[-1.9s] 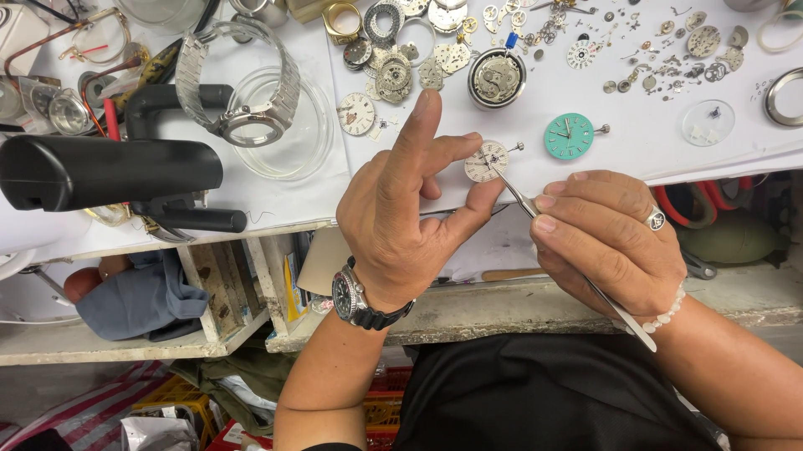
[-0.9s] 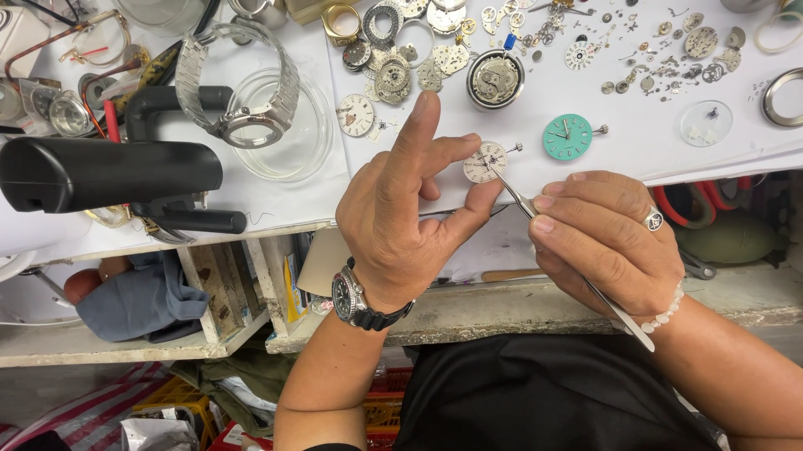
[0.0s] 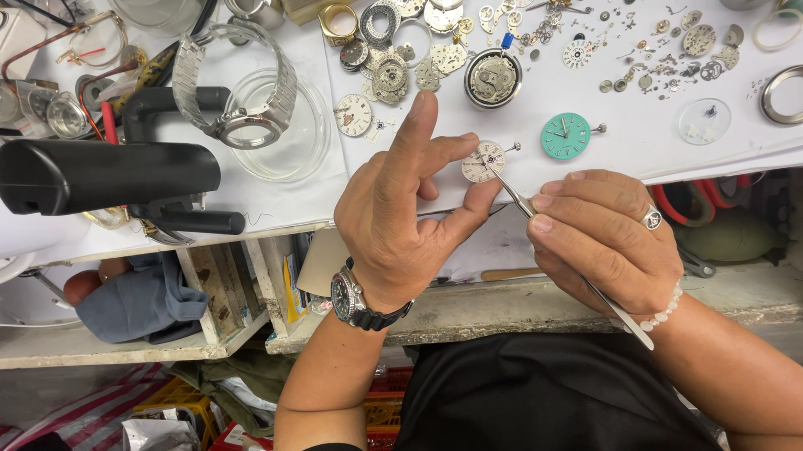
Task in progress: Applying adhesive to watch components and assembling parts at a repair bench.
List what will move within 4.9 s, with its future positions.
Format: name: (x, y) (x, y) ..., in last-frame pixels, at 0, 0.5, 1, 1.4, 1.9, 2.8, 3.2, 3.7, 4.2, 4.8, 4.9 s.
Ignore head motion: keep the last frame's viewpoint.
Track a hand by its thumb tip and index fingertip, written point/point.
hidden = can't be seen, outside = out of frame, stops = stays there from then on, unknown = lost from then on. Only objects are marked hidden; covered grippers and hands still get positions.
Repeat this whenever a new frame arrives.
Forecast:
steel tweezers: (570, 256) (584, 267) (600, 280) (596, 291) (594, 292) (753, 308) outside outside hidden hidden hidden
green rubber air blower: (724, 237) (724, 237) (724, 237) (724, 237) (724, 237) (724, 237) (724, 237) (724, 237) (724, 237) (692, 236) (684, 229)
left hand: (497, 169)/(423, 117) (496, 166)/(424, 119) (498, 174)/(435, 140) (499, 181)/(434, 172) (496, 179)/(437, 169) (501, 171)/(437, 136) (500, 173)/(436, 79) (510, 174)/(457, 84) (500, 168)/(466, 132) (490, 174)/(454, 148) (494, 189)/(449, 163)
right hand: (539, 241)/(541, 225) (548, 243)/(551, 228) (558, 251)/(562, 237) (557, 259)/(561, 251) (552, 249)/(555, 253) (671, 282)/(623, 259) outside outside (739, 209)/(739, 199) (682, 271)/(716, 240) (681, 276)/(719, 241)

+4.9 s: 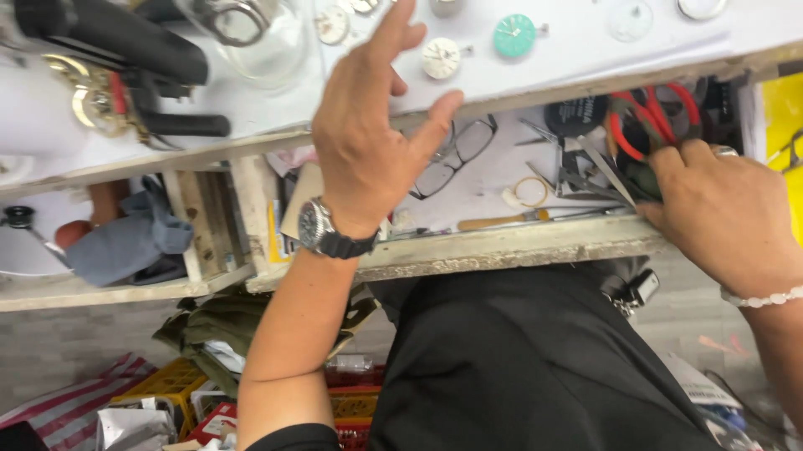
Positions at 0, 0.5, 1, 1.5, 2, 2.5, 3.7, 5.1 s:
white-dial watch movement: (440, 59) (440, 59) (445, 71) (447, 73) (445, 75) (446, 77) (432, 81) (425, 94)
green rubber air blower: (645, 179) (673, 185) (745, 183) outside outside outside (665, 179) (678, 179)
left hand: (454, 88)/(403, 20) (455, 84)/outside (452, 80)/outside (459, 87)/outside (456, 88)/outside (456, 86)/outside (444, 96)/outside (413, 111)/outside
right hand: (642, 219)/(672, 180) (661, 208)/(658, 147) (789, 164)/(753, 114) outside outside outside (623, 176)/(647, 157) (488, 194)/(495, 187)

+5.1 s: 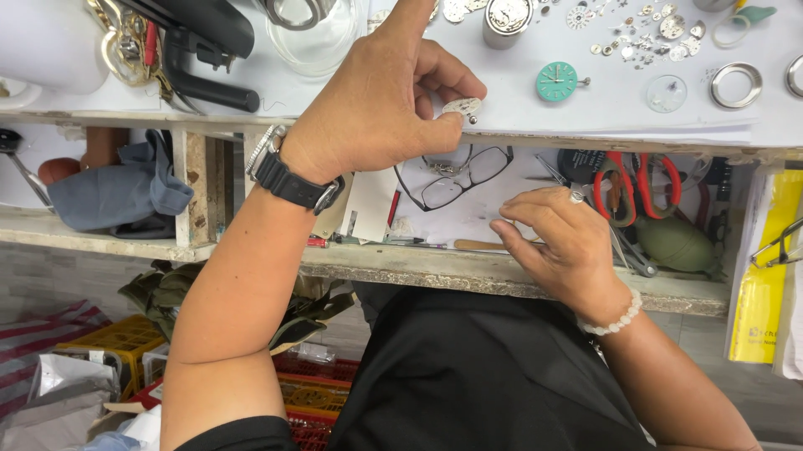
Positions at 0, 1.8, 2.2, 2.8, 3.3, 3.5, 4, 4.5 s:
white-dial watch movement: (460, 109) (457, 197) (471, 197) (487, 222) (489, 224) (494, 229) (493, 223) (490, 222)
left hand: (450, 125)/outside (439, 198)/(451, 171) (454, 198)/(466, 171) (464, 217)/(484, 201) (464, 214)/(489, 205) (467, 217)/(485, 213) (471, 217)/(492, 202) (473, 217)/(492, 199)

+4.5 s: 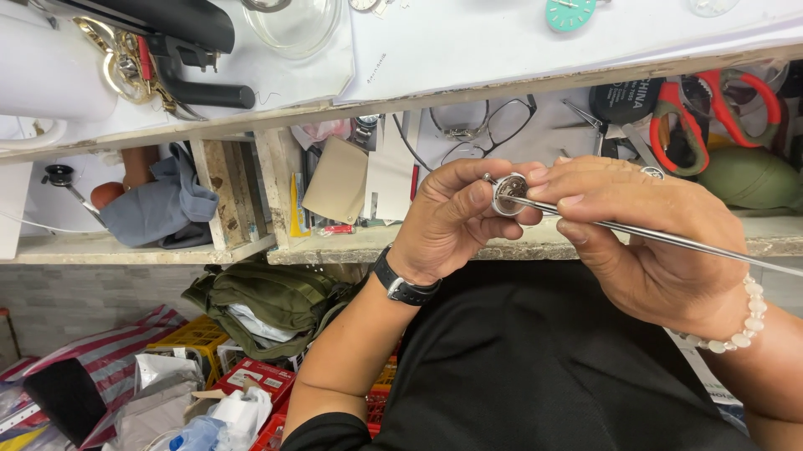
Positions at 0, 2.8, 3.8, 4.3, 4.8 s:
white-dial watch movement: (508, 194) hidden (455, 24) stops
left hand: (488, 191)/(507, 169) (458, 50)/(445, 13) (456, 233)/(436, 225) outside outside
right hand: (573, 223)/(565, 210) (583, 160)/(579, 140) (562, 208)/(568, 201) (553, 211)/(560, 205) (557, 210)/(562, 206)

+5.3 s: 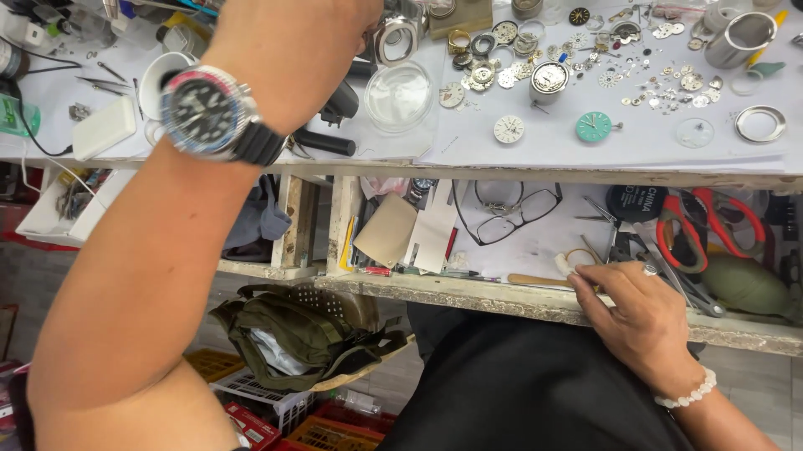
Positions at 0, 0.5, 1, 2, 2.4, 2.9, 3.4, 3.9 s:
white-dial watch movement: (508, 129) (508, 129) (508, 129) (493, 181) (524, 240) (518, 231) (510, 127) (534, 121)
steel watch case with bracelet: (397, 41) (555, 345) (601, 306) (606, 260) (600, 256) (612, 254) (600, 259) (581, 256)
left hand: (313, 9)/(326, 51) (522, 329)/(518, 325) (511, 188)/(517, 146) (496, 183)/(523, 161) (523, 253)/(544, 224) (520, 247)/(524, 206) (511, 139)/(512, 114) (556, 214)/(529, 170)
right hand: (579, 274)/(583, 273) (522, 353)/(541, 297) (574, 317)/(604, 284) (581, 265)/(609, 233) (572, 265)/(607, 228) (583, 263)/(617, 222) (577, 267)/(607, 229) (559, 267)/(593, 228)

